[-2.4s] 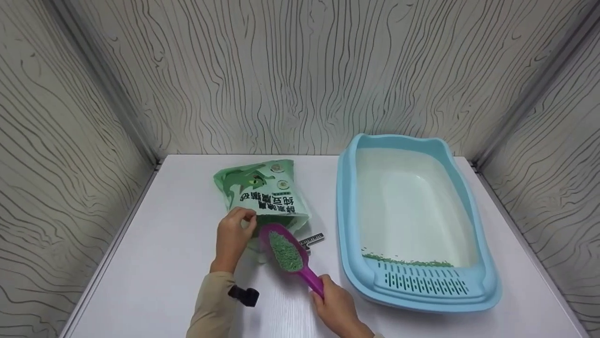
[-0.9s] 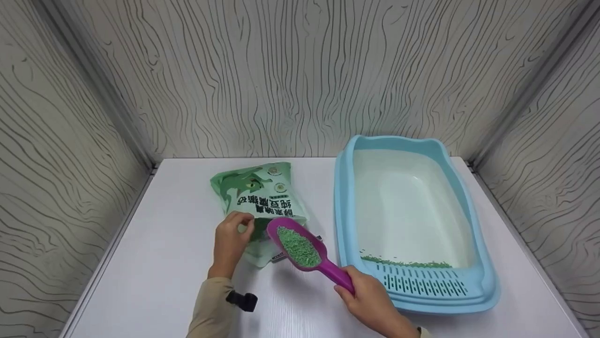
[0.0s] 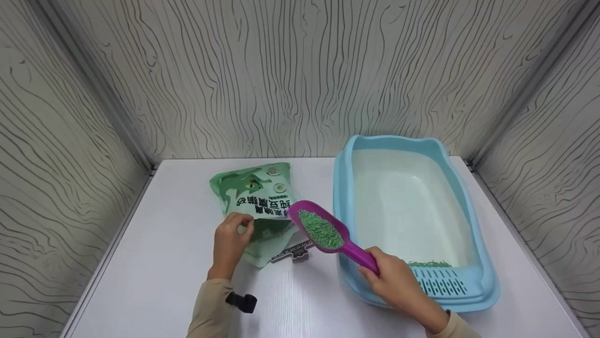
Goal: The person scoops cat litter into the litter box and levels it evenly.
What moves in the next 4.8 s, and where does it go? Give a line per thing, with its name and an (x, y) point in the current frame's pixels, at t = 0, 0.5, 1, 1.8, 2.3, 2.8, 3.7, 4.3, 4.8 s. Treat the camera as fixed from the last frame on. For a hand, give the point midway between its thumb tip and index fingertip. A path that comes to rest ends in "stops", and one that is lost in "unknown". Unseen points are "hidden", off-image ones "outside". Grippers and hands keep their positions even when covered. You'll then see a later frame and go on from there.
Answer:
purple plastic scoop: (331, 237) (354, 218) (365, 209) (379, 193) (385, 184) (386, 180) (381, 186) (379, 185) (374, 185)
right hand: (367, 272) (388, 256) (399, 247) (411, 230) (415, 217) (413, 211) (408, 215) (402, 213) (396, 206)

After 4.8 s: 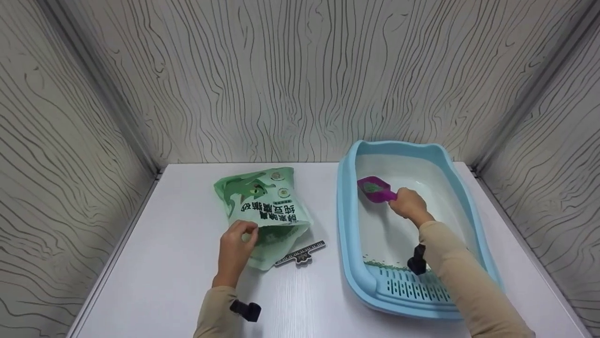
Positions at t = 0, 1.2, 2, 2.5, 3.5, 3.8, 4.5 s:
purple plastic scoop: (378, 191) (372, 182) (379, 175) (378, 172) (379, 180) (383, 183) (384, 196)
right hand: (400, 211) (393, 200) (401, 195) (399, 194) (404, 207) (408, 211) (409, 223)

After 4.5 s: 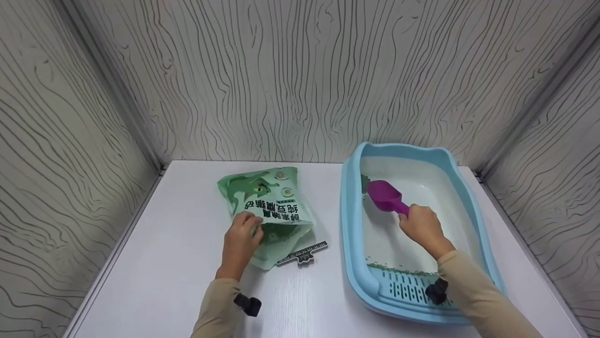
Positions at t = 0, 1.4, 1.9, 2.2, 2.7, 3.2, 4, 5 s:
purple plastic scoop: (388, 198) (401, 211) (402, 214) (403, 215) (398, 217) (389, 220) (357, 236) (332, 250)
right hand: (412, 226) (429, 247) (432, 253) (434, 253) (431, 255) (423, 259) (391, 273) (365, 283)

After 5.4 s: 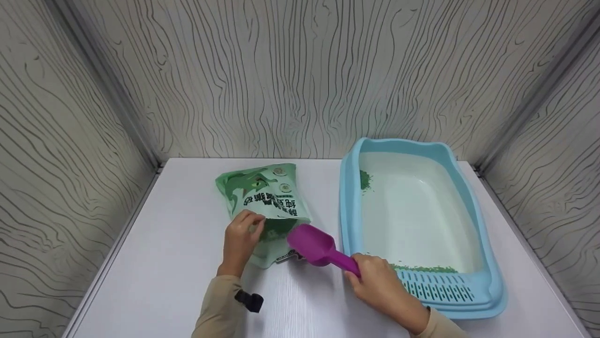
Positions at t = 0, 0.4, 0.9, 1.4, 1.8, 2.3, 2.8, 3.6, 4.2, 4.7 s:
purple plastic scoop: (321, 249) (313, 245) (308, 244) (305, 241) (301, 240) (297, 236) (293, 232) (287, 233) (286, 235) (286, 239)
right hand: (355, 280) (346, 275) (337, 272) (328, 269) (321, 266) (313, 260) (307, 256) (300, 256) (301, 260) (303, 267)

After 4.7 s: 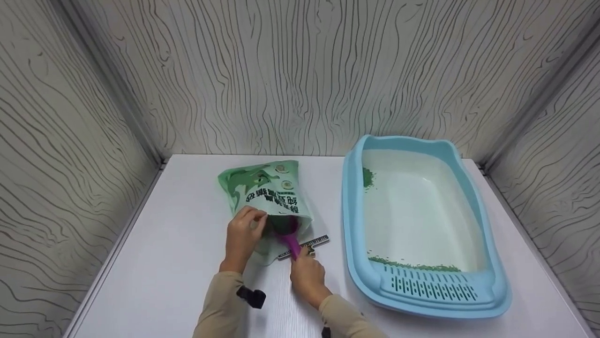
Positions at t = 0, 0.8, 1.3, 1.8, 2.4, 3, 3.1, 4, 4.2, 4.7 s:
purple plastic scoop: (288, 236) (288, 245) (290, 247) (293, 254) (298, 262) (301, 261) (302, 262) (307, 257) (308, 256) (314, 250)
left hand: (273, 223) (272, 220) (271, 221) (272, 220) (272, 221) (272, 221) (272, 221) (269, 225) (266, 229) (252, 248)
right hand: (305, 265) (304, 275) (306, 278) (314, 290) (329, 301) (333, 302) (333, 302) (342, 296) (344, 295) (347, 290)

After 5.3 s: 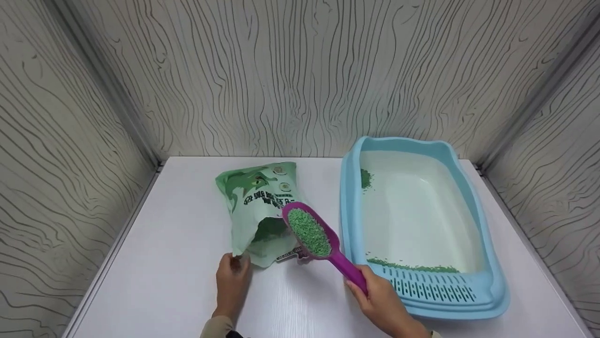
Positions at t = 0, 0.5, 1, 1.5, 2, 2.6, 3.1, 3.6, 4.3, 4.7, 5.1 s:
purple plastic scoop: (321, 243) (335, 233) (360, 225) (376, 218) (390, 214) (396, 212) (401, 202) (400, 195) (397, 189) (396, 185) (397, 183)
right hand: (354, 284) (369, 276) (391, 268) (407, 262) (422, 257) (428, 252) (434, 241) (430, 232) (425, 222) (423, 217) (423, 214)

